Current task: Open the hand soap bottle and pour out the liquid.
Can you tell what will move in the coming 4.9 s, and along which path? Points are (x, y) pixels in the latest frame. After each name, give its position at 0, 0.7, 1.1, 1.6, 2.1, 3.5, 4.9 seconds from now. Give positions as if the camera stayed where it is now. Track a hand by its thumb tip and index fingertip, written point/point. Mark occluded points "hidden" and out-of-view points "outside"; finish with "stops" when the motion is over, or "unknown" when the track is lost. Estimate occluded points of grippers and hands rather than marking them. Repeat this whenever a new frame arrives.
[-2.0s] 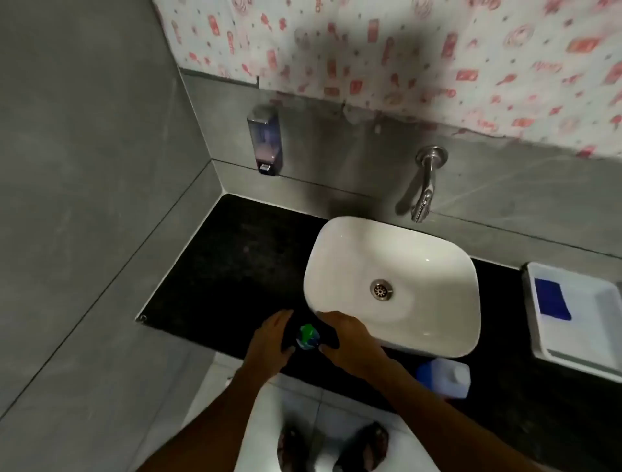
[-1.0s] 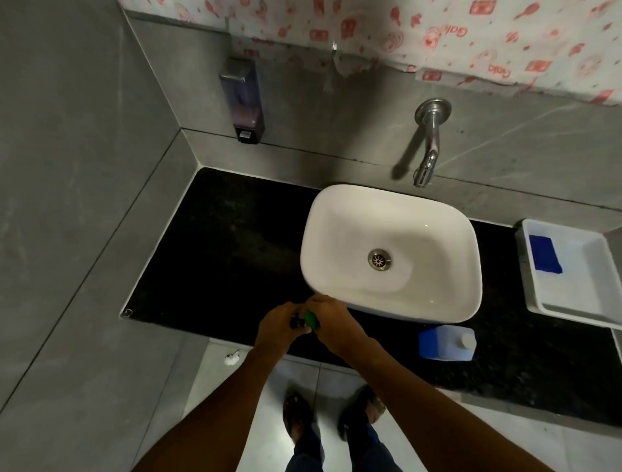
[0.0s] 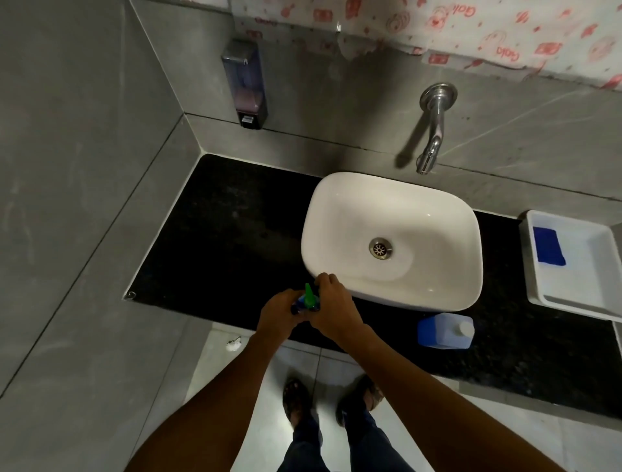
green pump cap with tube: (310, 297) (311, 300) (310, 300) (316, 297) (344, 301) (361, 316) (371, 321)
left hand: (311, 310)/(304, 303) (311, 307)/(304, 301) (312, 312)/(304, 301) (313, 315)/(305, 298) (312, 317)/(307, 297) (313, 317)/(309, 297) (406, 370)/(400, 349)
right hand: (304, 310)/(316, 287) (300, 306)/(315, 288) (309, 313)/(306, 291) (310, 303)/(312, 289) (333, 311)/(337, 296) (361, 323)/(364, 312) (432, 349)/(440, 332)

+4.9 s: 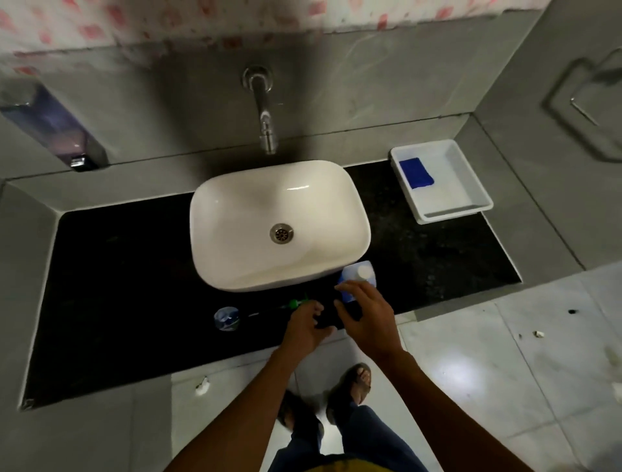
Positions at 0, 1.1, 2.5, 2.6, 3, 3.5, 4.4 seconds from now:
small white screw cap: (364, 273) (370, 276) (384, 262) (396, 261) (396, 279) (394, 285) hidden
left hand: (332, 333)/(322, 317) (374, 292)/(358, 275) (371, 302)/(351, 275) (371, 300)/(355, 276) (372, 298)/(352, 273) (368, 302)/(352, 279) (254, 342)/(227, 345)
right hand: (337, 305)/(338, 287) (362, 284)/(370, 261) (377, 269)/(380, 254) (388, 268)/(395, 255) (394, 286)/(394, 275) (391, 296)/(391, 277) (361, 304)/(358, 273)

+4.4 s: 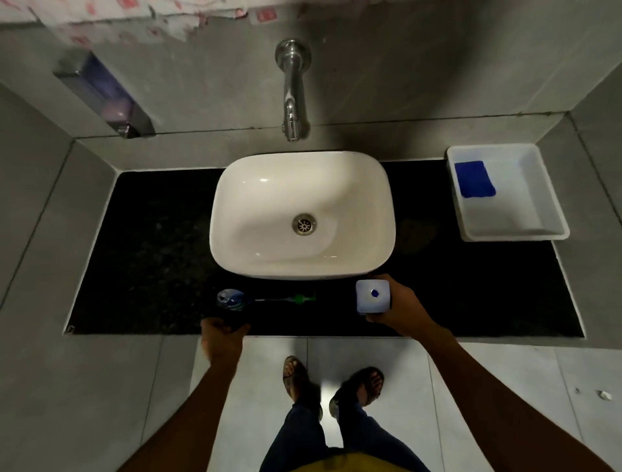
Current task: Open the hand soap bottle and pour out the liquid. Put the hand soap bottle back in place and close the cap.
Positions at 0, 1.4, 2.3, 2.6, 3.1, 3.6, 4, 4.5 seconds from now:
clear hand soap bottle: (231, 301) (248, 247) (256, 150) (260, 148) (256, 139) (256, 133) stops
square refill bottle of blue liquid: (373, 296) (325, 241) (310, 108) (304, 105) (298, 88) (298, 76) (298, 66) (299, 65)
left hand: (251, 328)/(227, 324) (260, 256)/(239, 240) (264, 168)/(248, 147) (268, 167)/(246, 146) (267, 158)/(248, 143) (265, 149)/(248, 147) (267, 146)/(249, 144) (271, 147)/(252, 143)
right hand: (367, 317)/(373, 283) (309, 270)/(330, 231) (309, 145)/(323, 81) (305, 139)/(316, 73) (303, 119)/(309, 53) (306, 107)/(309, 39) (303, 94)/(306, 29) (307, 91)/(309, 30)

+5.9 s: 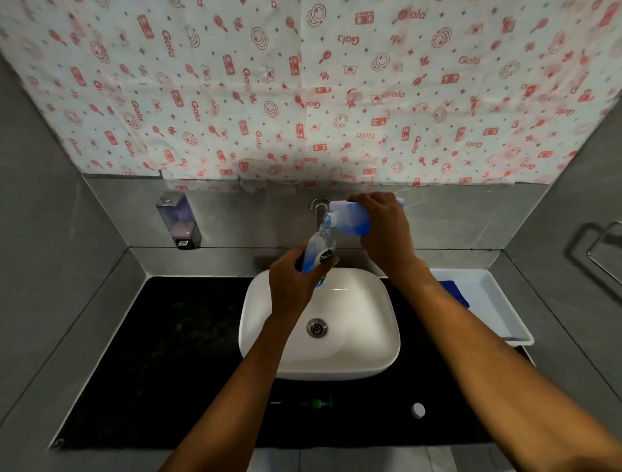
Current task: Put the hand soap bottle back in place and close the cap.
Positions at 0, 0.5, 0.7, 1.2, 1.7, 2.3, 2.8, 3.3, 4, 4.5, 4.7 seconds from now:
clear hand soap bottle: (319, 253) (321, 254) (322, 254) (323, 253) (324, 252) (326, 251) (326, 251) (325, 249) (321, 256) (301, 316) (295, 360)
square refill bottle of blue liquid: (353, 217) (354, 217) (354, 218) (356, 217) (356, 215) (358, 216) (357, 215) (357, 214) (352, 230) (349, 313) (350, 359)
left hand: (331, 263)/(316, 258) (333, 263)/(317, 259) (335, 263)/(320, 259) (335, 263)/(321, 258) (337, 260)/(323, 253) (337, 260)/(324, 256) (338, 260)/(324, 258) (337, 259)/(324, 254) (333, 266)/(319, 260) (316, 323)/(301, 306) (310, 371)/(298, 350)
right hand: (354, 228)/(357, 202) (356, 228)/(358, 202) (357, 229)/(358, 203) (359, 228)/(360, 202) (358, 225)/(361, 200) (359, 227)/(361, 200) (360, 227)/(361, 201) (358, 224)/(361, 199) (351, 248)/(360, 217) (340, 333)/(353, 298) (339, 383)/(351, 346)

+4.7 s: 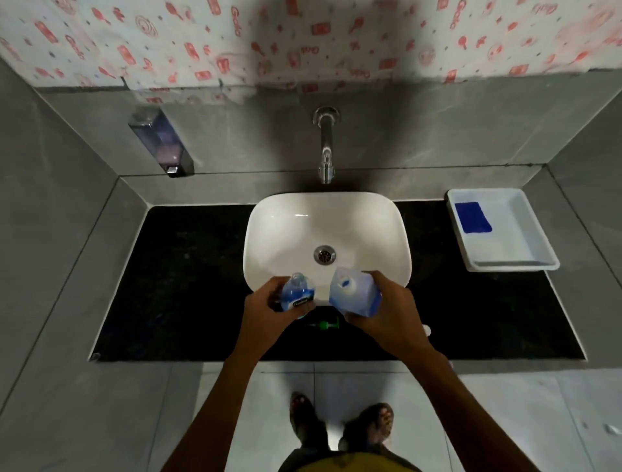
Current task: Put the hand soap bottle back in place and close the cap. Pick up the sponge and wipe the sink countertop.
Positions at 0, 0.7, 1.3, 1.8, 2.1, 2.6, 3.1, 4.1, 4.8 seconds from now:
clear hand soap bottle: (296, 293) (253, 327) (247, 324) (245, 325) (245, 325) (245, 327) (245, 327) (246, 327) (240, 329)
green pump cap with tube: (323, 325) (323, 325) (323, 325) (323, 325) (323, 325) (320, 339) (295, 332) (258, 319) (241, 319)
square refill bottle of blue liquid: (355, 292) (392, 330) stops
left hand: (312, 305)/(300, 284) (262, 342)/(257, 324) (255, 340)/(252, 321) (255, 347)/(241, 317) (254, 348)/(240, 322) (255, 339)/(247, 322) (255, 339)/(247, 323) (255, 336)/(249, 320) (253, 332)/(244, 318)
right hand: (343, 315)/(357, 279) (383, 349)/(396, 321) (392, 347)/(399, 317) (388, 369)/(412, 345) (338, 361)/(340, 343) (330, 343)/(321, 331) (296, 338)/(295, 322) (257, 322)/(257, 310) (238, 323)/(244, 316)

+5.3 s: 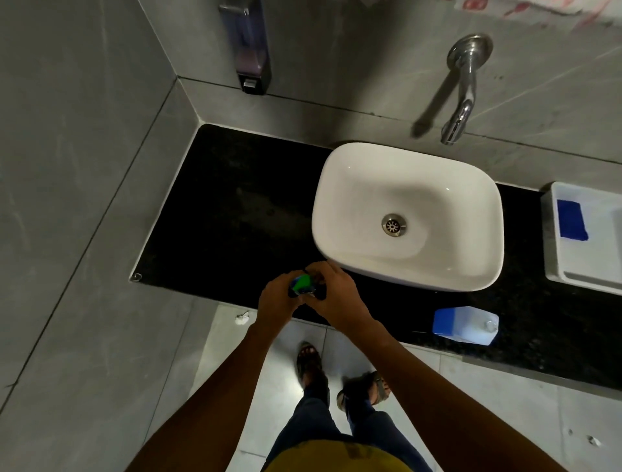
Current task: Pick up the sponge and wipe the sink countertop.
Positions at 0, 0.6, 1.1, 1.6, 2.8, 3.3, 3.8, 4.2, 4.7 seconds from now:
right hand: (300, 297)/(306, 270) (304, 291)/(312, 276) (296, 288)/(307, 275) (301, 291)/(307, 273) (290, 275)/(305, 278) (300, 288)/(304, 277) (300, 292)/(305, 274) (299, 291)/(303, 275) (328, 288)/(325, 288)

